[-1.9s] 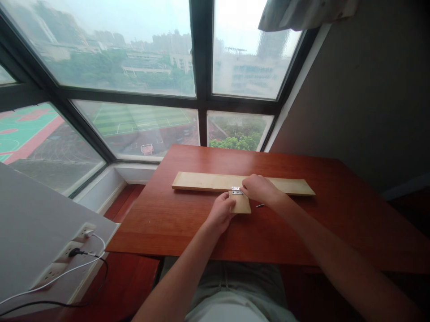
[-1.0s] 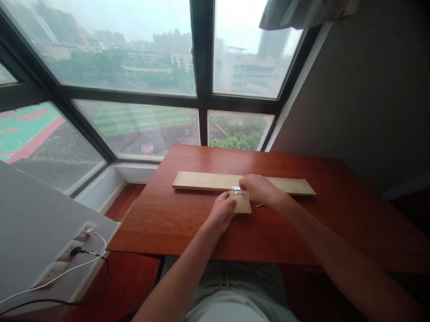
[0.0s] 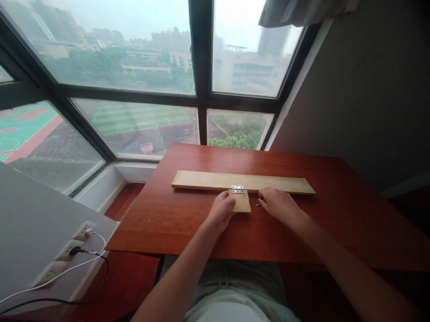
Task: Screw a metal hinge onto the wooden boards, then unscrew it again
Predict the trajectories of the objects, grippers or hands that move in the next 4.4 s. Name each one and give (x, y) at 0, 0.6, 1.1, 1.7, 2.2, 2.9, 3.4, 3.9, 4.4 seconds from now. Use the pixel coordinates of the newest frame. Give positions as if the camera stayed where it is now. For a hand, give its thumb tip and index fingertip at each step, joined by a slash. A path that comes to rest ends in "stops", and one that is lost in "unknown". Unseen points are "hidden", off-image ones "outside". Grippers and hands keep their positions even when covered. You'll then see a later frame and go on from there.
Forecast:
small square wooden board: (241, 201) (240, 201) (240, 201) (240, 202) (240, 202) (234, 202) (228, 207) stops
yellow and black screwdriver: hidden hidden hidden (274, 187) (257, 170) (246, 168) (238, 168) stops
left hand: (239, 202)/(238, 194) (239, 202)/(238, 193) (239, 202)/(238, 193) (239, 203)/(238, 193) (238, 202)/(238, 193) (233, 200)/(233, 193) (222, 201)/(222, 190) (227, 206)/(223, 196) (229, 190)/(226, 176)
right hand: (262, 199)/(262, 201) (263, 204)/(264, 205) (264, 191)/(263, 188) (276, 159)/(271, 140) (271, 148)/(269, 139) (254, 146)/(248, 139) (236, 150)/(231, 141) (234, 149)/(235, 140) (241, 150)/(234, 145)

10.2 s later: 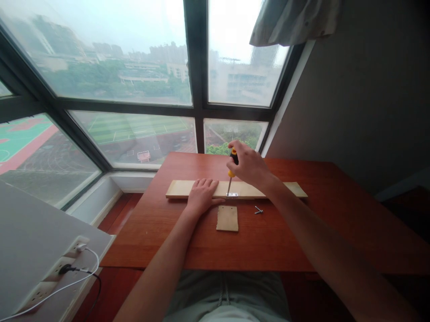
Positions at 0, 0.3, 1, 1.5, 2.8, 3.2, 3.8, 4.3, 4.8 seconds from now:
yellow and black screwdriver: (231, 173) (232, 173) (233, 169) (247, 172) stops
right hand: (232, 159)/(229, 148) (228, 156)/(230, 150) (235, 153)/(232, 146) (251, 157)/(250, 154) (253, 158)/(251, 154) stops

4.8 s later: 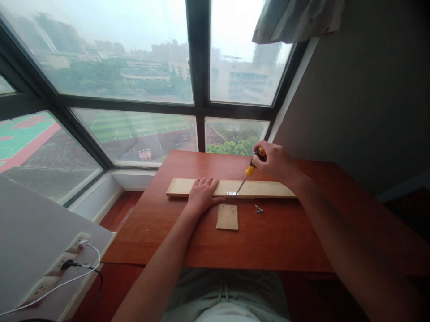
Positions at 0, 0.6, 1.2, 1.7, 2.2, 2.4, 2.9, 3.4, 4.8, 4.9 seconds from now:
right hand: (254, 157)/(254, 154) (245, 158)/(244, 155) (237, 160)/(243, 158) (252, 156)/(254, 155) (259, 159)/(261, 159) (262, 160)/(264, 159) (263, 162)/(266, 160) (247, 159)/(248, 157) (239, 152)/(250, 152) (239, 152)/(247, 151)

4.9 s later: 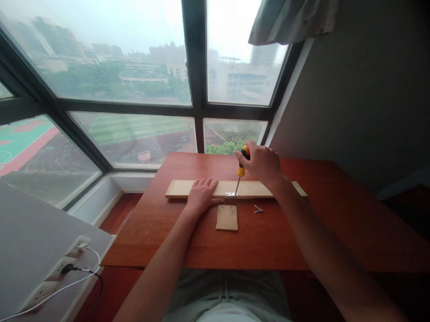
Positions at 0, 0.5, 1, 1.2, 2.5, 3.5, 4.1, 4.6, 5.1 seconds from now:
right hand: (237, 152)/(246, 151) (238, 156)/(246, 153) (240, 157)/(246, 154) (241, 160)/(237, 150) (239, 155)/(242, 156) (242, 160)/(238, 154) (241, 159)/(240, 152) (243, 158)/(239, 153) (241, 161)/(238, 156)

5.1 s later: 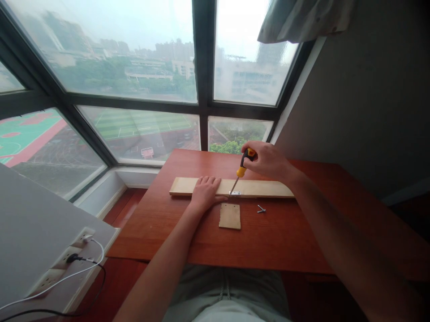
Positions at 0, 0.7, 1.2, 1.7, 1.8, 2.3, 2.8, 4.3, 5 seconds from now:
right hand: (247, 160)/(243, 155) (247, 159)/(244, 153) (242, 155)/(244, 154) (236, 155)/(240, 155) (239, 155)/(239, 154) (238, 157)/(237, 155) (237, 157)/(236, 156) (240, 163)/(235, 156) (236, 157)/(238, 157)

